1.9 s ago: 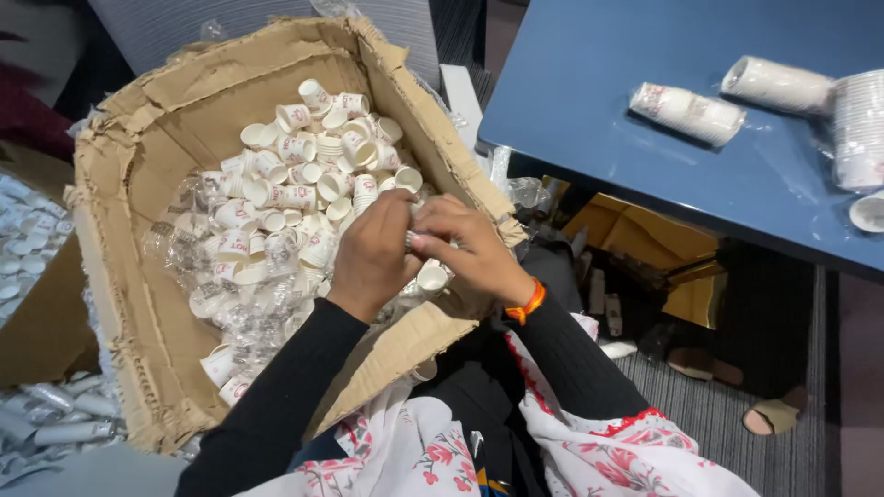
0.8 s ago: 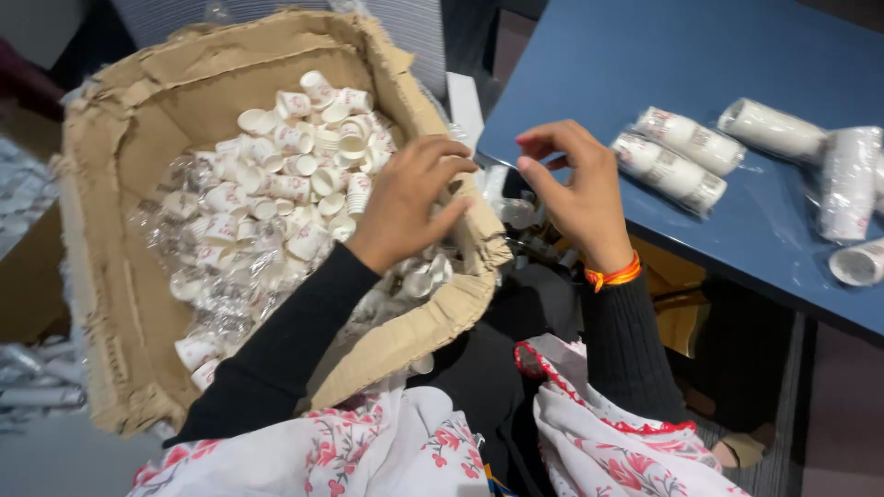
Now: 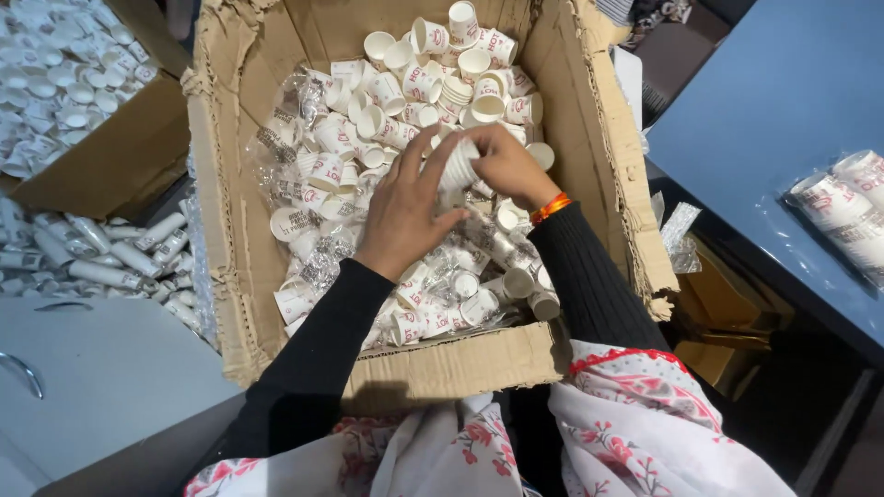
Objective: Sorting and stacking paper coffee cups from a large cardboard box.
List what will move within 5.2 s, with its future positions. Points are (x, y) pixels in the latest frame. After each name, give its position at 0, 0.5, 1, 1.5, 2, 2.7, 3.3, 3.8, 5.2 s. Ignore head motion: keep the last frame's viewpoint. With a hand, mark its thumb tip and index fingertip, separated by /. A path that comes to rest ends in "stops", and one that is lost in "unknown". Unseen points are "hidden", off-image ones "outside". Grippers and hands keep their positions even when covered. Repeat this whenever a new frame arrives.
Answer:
plastic-wrapped sleeve of white cups: hidden hidden hidden hidden (480, 190) (835, 209) (805, 194) stops
stack of nested paper cups: (459, 163) (394, 189) (394, 184) (426, 197) (414, 195) (617, 283) (521, 227) (446, 188) (453, 204)
left hand: (455, 208)/(449, 138) (427, 188)/(388, 158) (422, 186)/(386, 154) (439, 216)/(413, 140) (441, 194)/(412, 175) (641, 300)/(638, 258) (544, 246)/(529, 199) (475, 192)/(446, 173) (471, 225)/(462, 152)
right hand: (466, 159)/(452, 152) (461, 234)/(459, 209) (431, 205)/(430, 189) (427, 178)/(436, 172) (471, 182)/(485, 131) outside (553, 198)/(559, 167) (516, 207)/(519, 177) (462, 179)/(452, 185)

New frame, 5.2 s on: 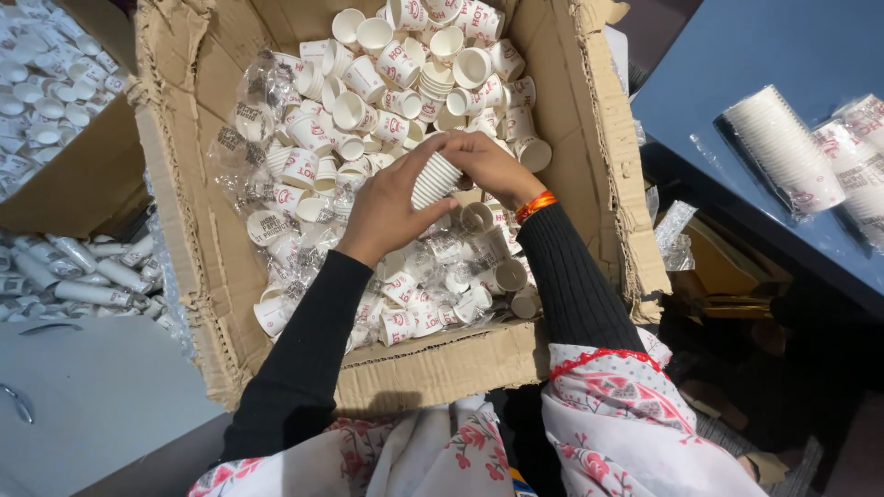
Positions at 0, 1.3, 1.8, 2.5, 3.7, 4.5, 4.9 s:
stack of nested paper cups: (434, 182) (408, 179) (440, 192) (414, 187) (451, 167) (413, 155) (412, 178)
clear plastic sleeve: hidden hidden hidden hidden (403, 200) (398, 177) (410, 168)
left hand: (453, 202)/(438, 125) (424, 198)/(396, 137) (445, 231)/(433, 143) (375, 152)/(384, 129) (414, 184)/(413, 168) (422, 183)/(401, 123) (385, 171)/(386, 150)
right hand: (443, 155)/(433, 163) (461, 187)/(434, 156) (463, 140)/(452, 156) (409, 215)/(417, 120) (443, 193)/(453, 92) (411, 176)/(414, 156) (410, 211)/(421, 193)

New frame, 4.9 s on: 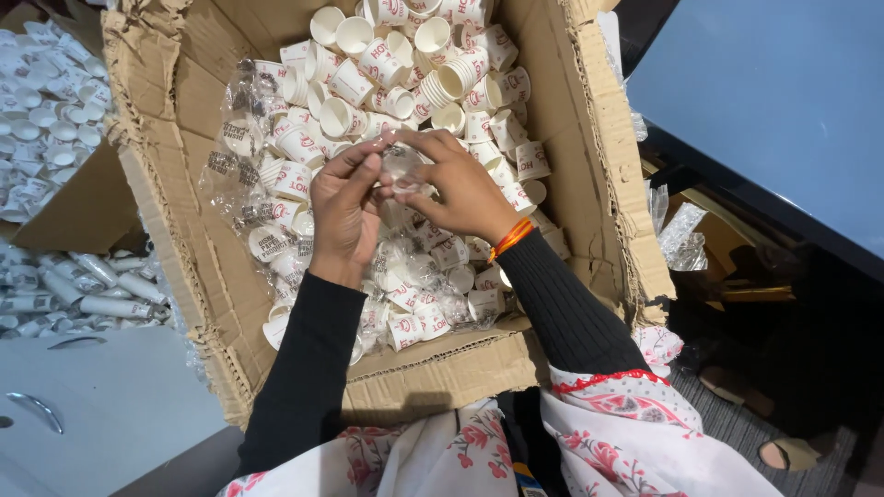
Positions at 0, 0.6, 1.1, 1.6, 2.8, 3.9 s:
stack of nested paper cups: (402, 179) (424, 220) (431, 244) (547, 199) (810, 117) (810, 117)
clear plastic sleeve: (399, 168) (425, 206) (431, 244) (547, 199) (810, 117) (810, 117)
left hand: (374, 173)/(374, 150) (427, 186)/(414, 180) (419, 176)/(416, 181) (460, 151)/(441, 116) (412, 168)/(389, 136) (444, 200)/(396, 135)
right hand: (402, 213)/(412, 193) (440, 178)/(437, 140) (415, 178)/(419, 182) (547, 177)/(539, 122) (469, 225)/(474, 215) (429, 157)/(406, 148)

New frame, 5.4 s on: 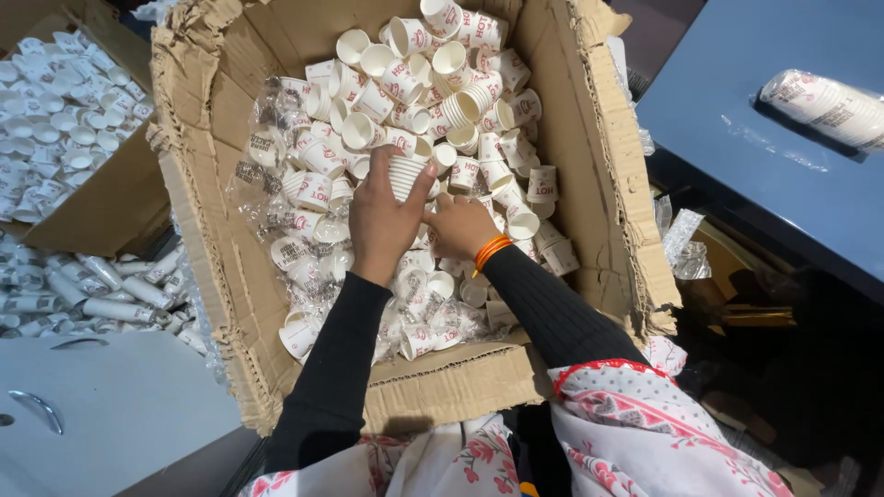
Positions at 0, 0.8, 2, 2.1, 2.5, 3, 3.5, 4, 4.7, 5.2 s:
stack of nested paper cups: (406, 177) (429, 187) (429, 202) (433, 207) (433, 200) (431, 203) (430, 197) (444, 205) (427, 196) (412, 208)
crumpled paper cup: hidden hidden hidden hidden (462, 171) (461, 175) (448, 186) (468, 194) (489, 178) hidden
left hand: (432, 166)/(397, 154) (453, 193)/(426, 133) (448, 221)/(410, 151) (451, 227)/(416, 152) (453, 223)/(436, 165) (445, 228)/(429, 169) (445, 219)/(423, 161) (455, 229)/(439, 173) (453, 195)/(431, 166) (411, 153)/(421, 150)
right hand: (439, 251)/(425, 220) (446, 179)/(441, 177) (454, 181)/(448, 165) (448, 197)/(443, 175) (457, 151)/(451, 155) (460, 159)/(465, 156) (450, 192)/(441, 155) (470, 191)/(460, 176) (517, 134)/(503, 138) (508, 124)/(499, 85)

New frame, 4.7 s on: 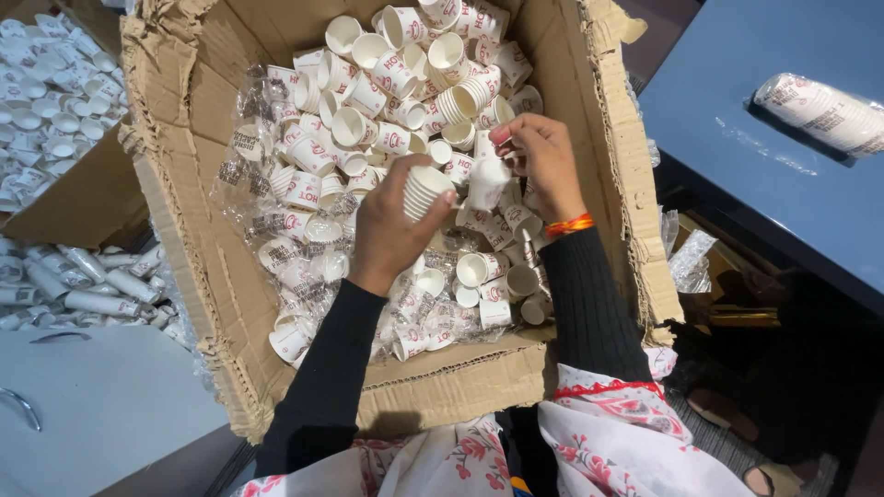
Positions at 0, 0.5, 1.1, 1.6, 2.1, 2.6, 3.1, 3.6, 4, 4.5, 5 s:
stack of nested paper cups: (425, 195) (410, 207) (415, 207) (438, 220) (410, 210) (445, 169) (432, 218) (497, 130) (483, 138) (531, 120) (475, 146)
clear plastic sleeve: hidden hidden hidden hidden hidden hidden (373, 229) (442, 141) (436, 142) (427, 157) (412, 197)
left hand: (452, 194)/(430, 164) (410, 152)/(419, 148) (431, 162)/(429, 159) (461, 203)/(457, 165) (385, 165)/(381, 152) (366, 223)/(350, 208) (343, 166)/(311, 165) (419, 199)/(394, 190) (422, 207)/(403, 205) (402, 191)/(401, 172) (406, 209)/(404, 165)
right hand: (514, 133)/(500, 136) (504, 123)/(495, 83) (472, 139)/(462, 115) (468, 147)/(465, 163) (399, 244)/(397, 141) (447, 191)/(470, 106) (458, 217)/(427, 140) (518, 136)/(508, 84) (501, 144)/(496, 93) (540, 137)/(562, 61) (449, 187)/(531, 126)

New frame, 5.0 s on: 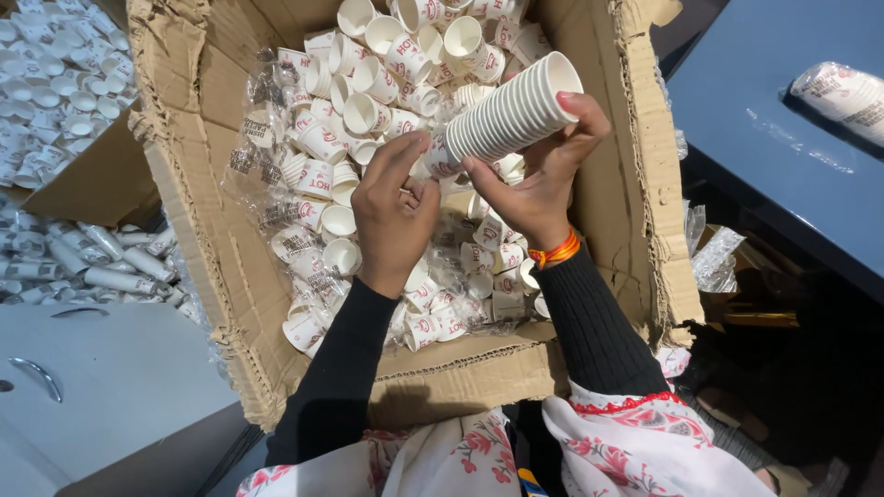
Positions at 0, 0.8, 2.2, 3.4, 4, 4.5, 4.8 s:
stack of nested paper cups: (503, 119) (477, 137) (475, 188) (462, 175) (494, 140) (468, 155) (446, 160)
clear plastic sleeve: (431, 173) (425, 177) (414, 178) (415, 197) (428, 192) stops
left hand: (424, 185)/(424, 137) (434, 193)/(424, 132) (392, 165)/(381, 162) (392, 178)/(411, 180) (425, 187)/(413, 149) (446, 201)/(434, 150) (439, 200)/(419, 140)
right hand: (471, 163)/(566, 99) (452, 174)/(525, 129) (491, 179)/(453, 119) (466, 191)/(473, 115) (489, 157)/(503, 85) (461, 187)/(507, 144) (434, 195)/(468, 164)

